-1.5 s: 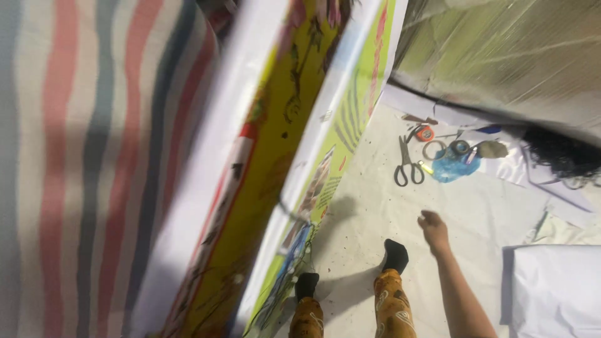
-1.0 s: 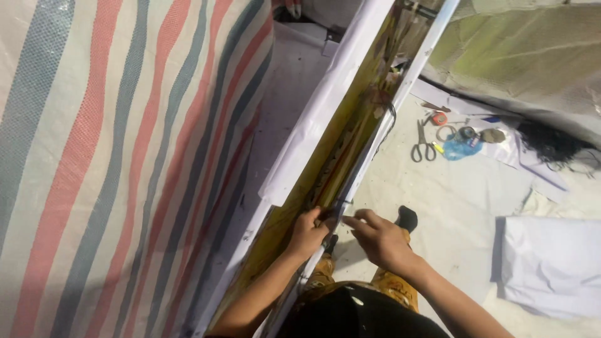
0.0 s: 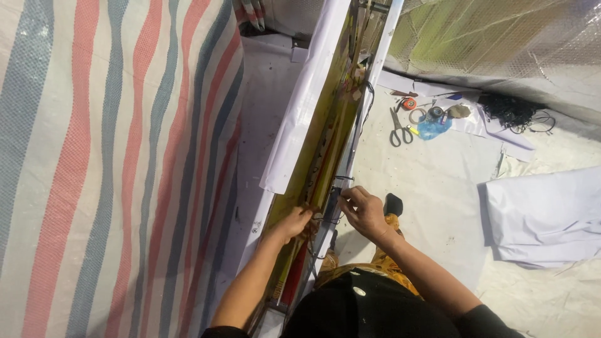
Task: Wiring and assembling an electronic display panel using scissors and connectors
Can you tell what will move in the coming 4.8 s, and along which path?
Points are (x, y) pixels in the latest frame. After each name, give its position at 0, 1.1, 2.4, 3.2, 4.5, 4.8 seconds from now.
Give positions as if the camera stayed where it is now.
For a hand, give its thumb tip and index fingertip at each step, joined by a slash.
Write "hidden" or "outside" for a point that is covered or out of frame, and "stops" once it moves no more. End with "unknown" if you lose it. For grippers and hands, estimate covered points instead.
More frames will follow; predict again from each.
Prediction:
strip of black electrical tape: (336, 192) (332, 190) (335, 188) (333, 187) (336, 182) (323, 186)
left hand: (311, 210)/(303, 211) (330, 190)/(331, 188) (332, 193)/(331, 184) (329, 189)/(334, 188) (331, 181)/(336, 186) (315, 183)/(317, 180)

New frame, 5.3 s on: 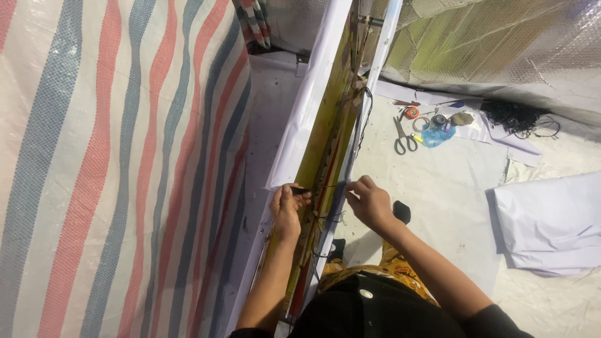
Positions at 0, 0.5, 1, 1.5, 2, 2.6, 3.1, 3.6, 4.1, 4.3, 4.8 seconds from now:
strip of black electrical tape: (300, 191) (277, 191) (312, 203) (333, 215) (341, 225) (358, 265) (370, 279) (368, 272) (375, 233) (352, 229) (369, 247)
thin black wires: (339, 187) (331, 193) (330, 198) (337, 202) (337, 202) (337, 202) (337, 202) (337, 202) (337, 202) (336, 207) (350, 223)
left hand: (291, 183)/(304, 186) (258, 185)/(274, 189) (305, 190)/(308, 193) (327, 207)/(321, 211) (329, 220)/(329, 231) (356, 268)/(352, 264) (363, 283)/(359, 284) (366, 276)/(359, 278) (360, 272)/(362, 273) (363, 276)/(363, 265) (354, 258)/(350, 243)
right hand: (346, 194)/(346, 188) (324, 192)/(322, 189) (326, 208)/(323, 193) (340, 214)/(343, 217) (355, 228)/(357, 231) (365, 269)/(365, 270) (375, 288)/(365, 270) (369, 282)/(364, 271) (373, 239)/(372, 240) (346, 237)/(349, 238) (380, 252)/(373, 252)

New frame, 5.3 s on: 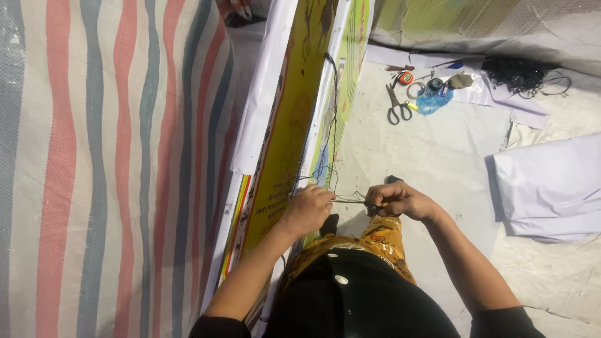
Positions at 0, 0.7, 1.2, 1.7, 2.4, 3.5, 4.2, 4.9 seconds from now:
strip of black electrical tape: (370, 205) (351, 171) (366, 149) (381, 135) (361, 138) (359, 144) (343, 173) (337, 174)
thin black wires: (348, 199) (337, 193) (329, 172) (336, 169) (351, 174) (344, 172) (339, 184) (338, 189)
left hand: (332, 208)/(335, 199) (323, 195)/(328, 200) (298, 168)/(303, 181) (287, 168)/(308, 176) (337, 173)/(352, 176) (328, 177)/(333, 183) (342, 185)/(348, 186) (344, 186)/(349, 181)
right hand: (377, 216)/(377, 211) (351, 179)/(349, 183) (363, 161)/(357, 168) (383, 151)/(370, 158) (364, 158)/(360, 172) (361, 159)/(362, 171) (359, 177)/(348, 175) (341, 198)/(338, 174)

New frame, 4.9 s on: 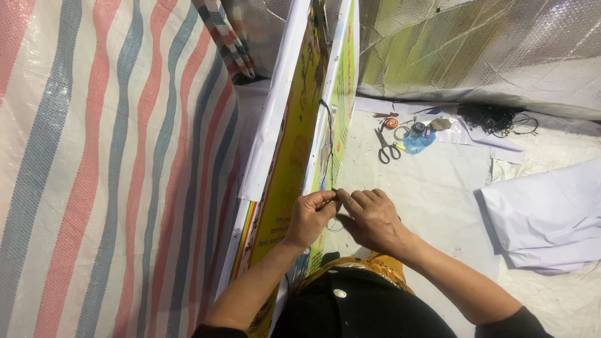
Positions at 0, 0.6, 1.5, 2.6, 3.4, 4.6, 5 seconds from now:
strip of black electrical tape: (335, 192) (345, 216) (338, 214) (350, 222) (354, 227) (347, 215) (348, 206)
thin black wires: (336, 205) (341, 212) (333, 216) (342, 221) (349, 225) (350, 222) (346, 217)
left hand: (342, 202)/(346, 198) (342, 218)/(345, 213) (339, 218)/(337, 216) (345, 224)/(349, 220) (348, 226)/(345, 225) (344, 221)/(341, 221) (345, 220)/(342, 218)
right hand: (340, 215)/(336, 192) (348, 214)/(344, 210) (342, 216)/(347, 216) (351, 222)/(352, 224) (352, 222)/(354, 227) (348, 215)/(351, 222) (348, 209)/(352, 227)

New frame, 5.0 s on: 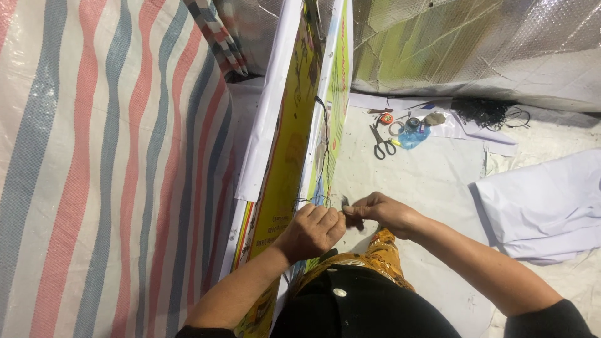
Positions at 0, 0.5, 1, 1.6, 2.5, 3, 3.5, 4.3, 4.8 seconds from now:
strip of black electrical tape: (346, 204) (348, 199) (341, 211) (353, 228) (349, 217) (349, 207) (350, 212) (351, 227) (360, 230)
left hand: (343, 218)/(340, 217) (342, 211)/(338, 210) (337, 212)/(337, 217) (341, 216)/(344, 217) (345, 217)/(343, 221) (347, 217)/(349, 219) (346, 220)/(351, 217) (349, 219)/(351, 222) (352, 228)/(353, 228)
right hand: (346, 207)/(350, 225) (345, 205)/(344, 206) (344, 215)/(341, 211) (352, 218)/(347, 222) (348, 223)/(345, 217) (354, 215)/(356, 219) (351, 219)/(349, 209) (353, 232)/(349, 228) (359, 224)/(354, 227)

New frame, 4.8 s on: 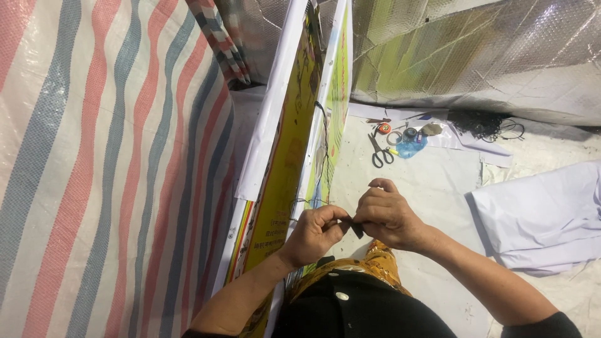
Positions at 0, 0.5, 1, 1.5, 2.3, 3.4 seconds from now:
strip of black electrical tape: (357, 228) (354, 235) (352, 221) (344, 220) (346, 217) (349, 224)
right hand: (356, 222)/(351, 224) (360, 227)/(349, 235) (357, 228)/(354, 223) (351, 217)/(354, 221) (349, 220)/(345, 210) (357, 230)/(352, 232)

